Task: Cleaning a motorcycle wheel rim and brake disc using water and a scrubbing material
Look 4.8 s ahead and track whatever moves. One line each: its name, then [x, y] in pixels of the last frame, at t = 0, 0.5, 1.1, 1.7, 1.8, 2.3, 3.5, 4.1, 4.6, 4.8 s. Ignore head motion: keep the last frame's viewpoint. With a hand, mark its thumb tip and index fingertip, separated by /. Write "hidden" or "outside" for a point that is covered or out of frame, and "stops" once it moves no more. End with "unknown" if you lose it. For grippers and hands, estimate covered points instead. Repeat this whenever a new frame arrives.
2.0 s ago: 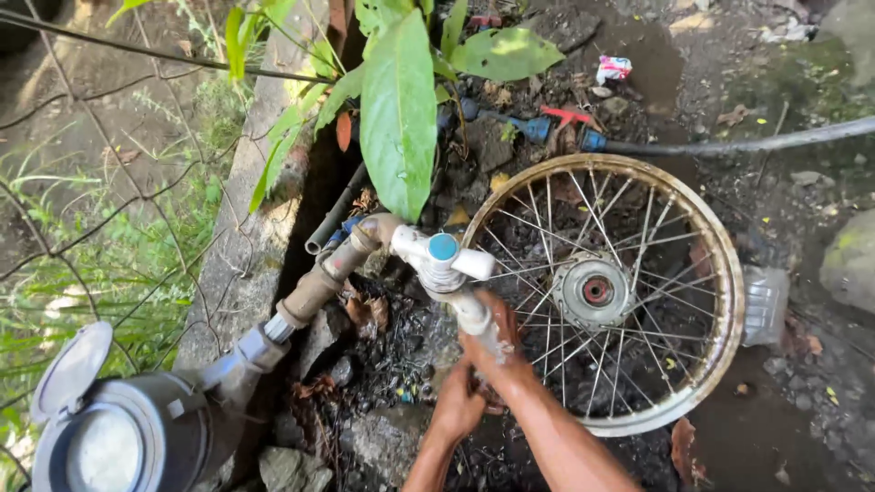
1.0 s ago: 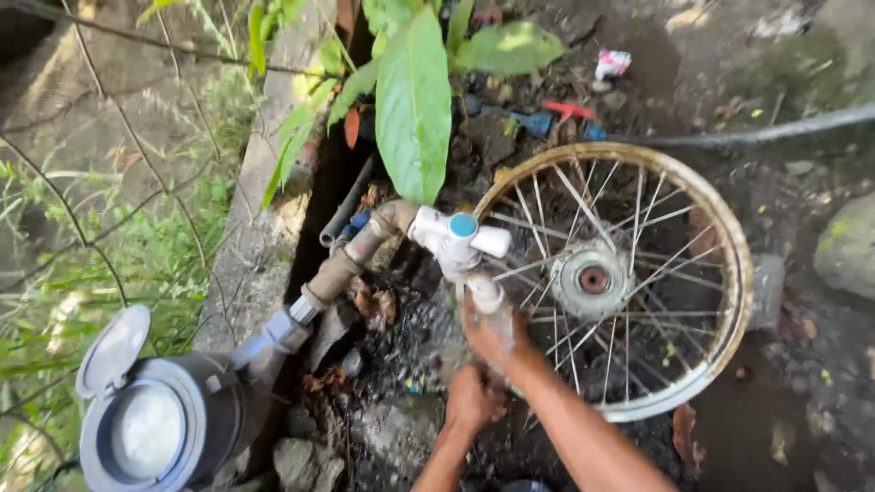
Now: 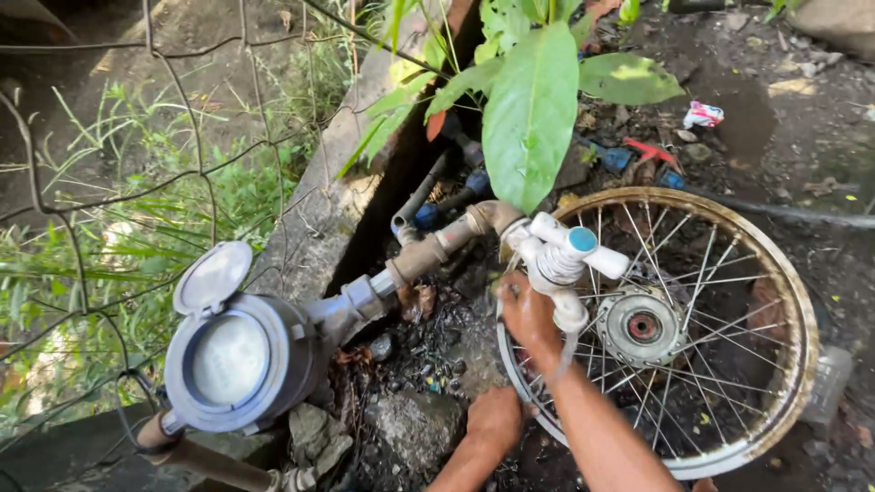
green and dark scrubbing pad: hidden [522, 390] [508, 276] [539, 404] [519, 368] [559, 442] [525, 398] [530, 380] [621, 463] [528, 394]
left hand: [534, 410]/[515, 401] [507, 409]/[511, 408] [536, 413]/[511, 403] [508, 404]/[512, 400] [510, 405]/[507, 396] [531, 405]/[528, 413] [518, 379]/[513, 388] [511, 379]/[505, 381] [518, 381]/[513, 366] [513, 380]/[515, 374]
right hand: [505, 289]/[504, 281] [531, 398]/[524, 388] [514, 285]/[509, 280] [541, 399]/[530, 397] [528, 373]/[517, 365] [592, 452]/[560, 429] [532, 418]/[528, 385] [530, 398]/[529, 395] [654, 482]/[620, 453] [549, 417]/[535, 395]

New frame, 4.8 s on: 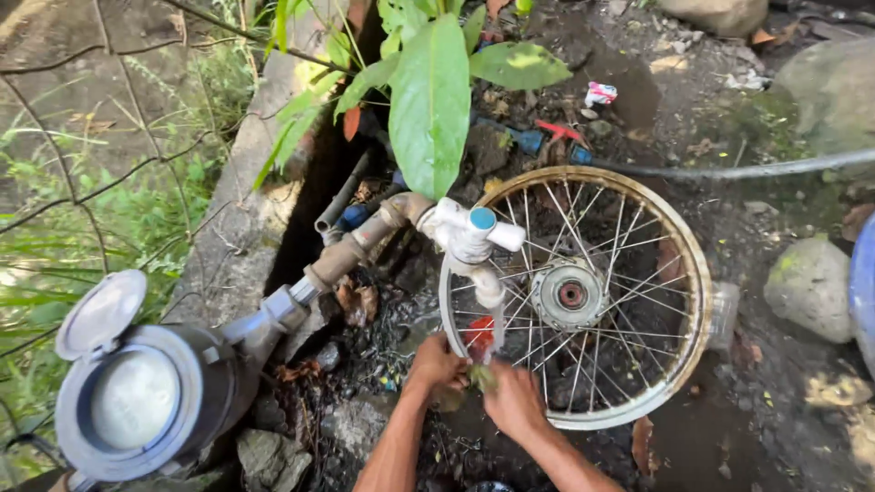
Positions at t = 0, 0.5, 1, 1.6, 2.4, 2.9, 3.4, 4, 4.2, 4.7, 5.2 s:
spoked motorcycle wheel rim: [573, 295] [573, 300] [589, 309] [577, 306] [579, 310] [582, 318] [577, 318] [586, 319] [581, 305] [579, 314] [576, 307]
green and dark scrubbing pad: [481, 377] [491, 399] [472, 373] [468, 360] [469, 390] [461, 391] [464, 368] [465, 393] [489, 412] [466, 395] [466, 390]
left hand: [465, 366]/[467, 360] [446, 313]/[441, 317] [497, 424]/[506, 427] [455, 305]/[452, 319] [461, 315]/[450, 335] [463, 318]/[452, 341] [460, 318]/[453, 344] [464, 320]/[460, 340] [448, 300]/[445, 312] [449, 303]/[447, 324] [447, 309]/[443, 324]
right hand: [503, 395]/[487, 376] [496, 407]/[489, 393] [475, 383]/[472, 361] [476, 372]/[464, 350] [483, 391]/[484, 370] [476, 380]/[476, 379] [468, 370]/[467, 359] [481, 387]/[482, 376] [499, 405]/[496, 396] [475, 384]/[475, 373] [477, 385]/[480, 372]

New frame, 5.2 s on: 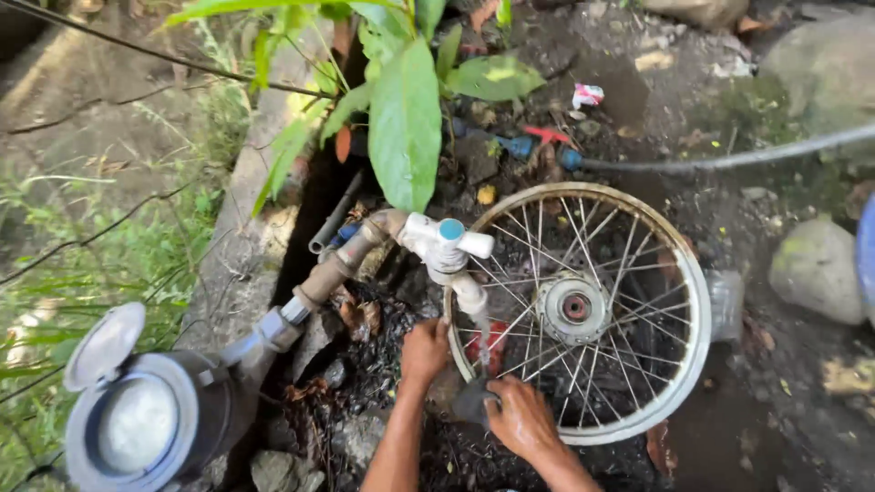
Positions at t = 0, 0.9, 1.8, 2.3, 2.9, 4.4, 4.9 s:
spoked motorcycle wheel rim: [576, 310] [581, 311] [579, 313] [578, 323] [604, 313] [594, 321] [595, 318]
green and dark scrubbing pad: [473, 402] [460, 345] [468, 259] [466, 340] [493, 358] [482, 278] [482, 281]
left hand: [448, 322]/[446, 337] [447, 329]/[448, 338] [476, 265]/[472, 250] [464, 338]/[455, 333] [492, 346]/[479, 338] [482, 287]/[468, 273] [481, 276]/[470, 277]
right hand: [484, 396]/[486, 382] [465, 354]/[465, 356] [532, 326]/[549, 295] [504, 327]/[531, 278] [532, 351]/[549, 308] [502, 375]/[517, 333] [503, 374]/[518, 330]

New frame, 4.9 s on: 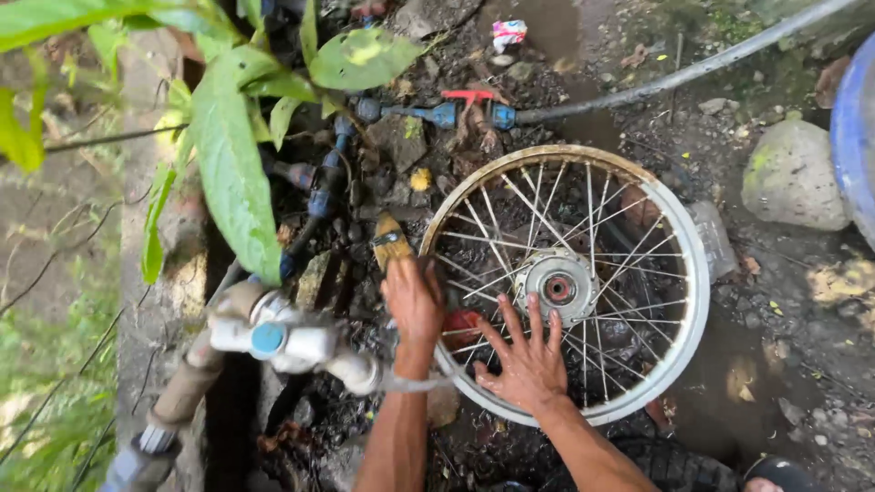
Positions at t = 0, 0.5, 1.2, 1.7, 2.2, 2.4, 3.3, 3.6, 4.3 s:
left hand: [429, 269]/[419, 271] [421, 259]/[412, 269] [427, 270]/[409, 262] [446, 327]/[421, 297] [451, 345]/[425, 314] [432, 256]/[420, 220] [459, 362]/[427, 326] [448, 326]/[417, 290] [434, 334]/[426, 323]
right hand: [475, 368]/[480, 318] [476, 366]/[482, 317] [481, 371]/[482, 322] [510, 374]/[501, 332] [512, 368]/[498, 332] [506, 374]/[499, 334] [557, 385]/[530, 362] [564, 385]/[538, 357] [458, 356]/[450, 339]

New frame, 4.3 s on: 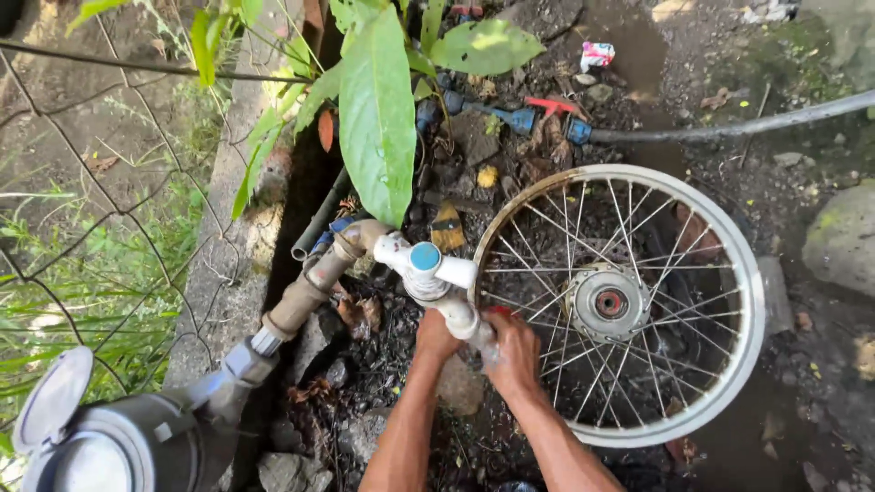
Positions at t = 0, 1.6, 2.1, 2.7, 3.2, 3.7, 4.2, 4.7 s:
green and dark scrubbing pad: hidden hidden hidden hidden [500, 323] [491, 331] [482, 338] [473, 344]
right hand: [488, 343]/[483, 326] [488, 357]/[489, 338] [487, 362]/[485, 339] [472, 316]/[474, 309] [493, 327]/[496, 313] [480, 310]/[487, 287] [480, 341]/[486, 306] [499, 353]/[491, 322]

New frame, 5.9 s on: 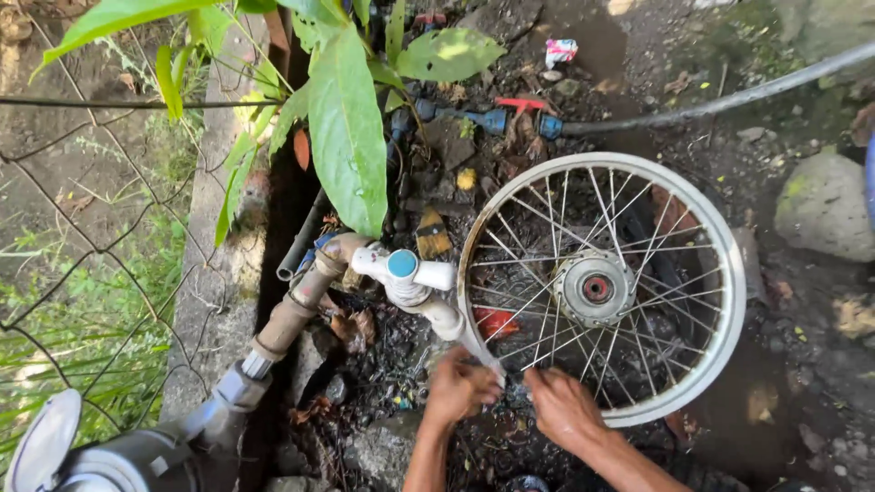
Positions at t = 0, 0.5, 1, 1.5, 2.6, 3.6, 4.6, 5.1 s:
green and dark scrubbing pad: [530, 383] [565, 414] [564, 413] hidden hidden hidden hidden [471, 348]
left hand: [488, 383]/[493, 368] [470, 345]/[468, 346] [467, 350]/[475, 353] [495, 401]/[502, 398] [501, 397]/[504, 404] [509, 400]/[500, 404] [505, 405]/[495, 401] [506, 397]/[494, 401]
right hand: [556, 397]/[532, 385] [588, 417]/[566, 405] [576, 421]/[566, 404] [448, 302]/[462, 288] [463, 334]/[471, 311] [465, 317]/[468, 303] [461, 333]/[468, 316] [484, 344]/[473, 331]

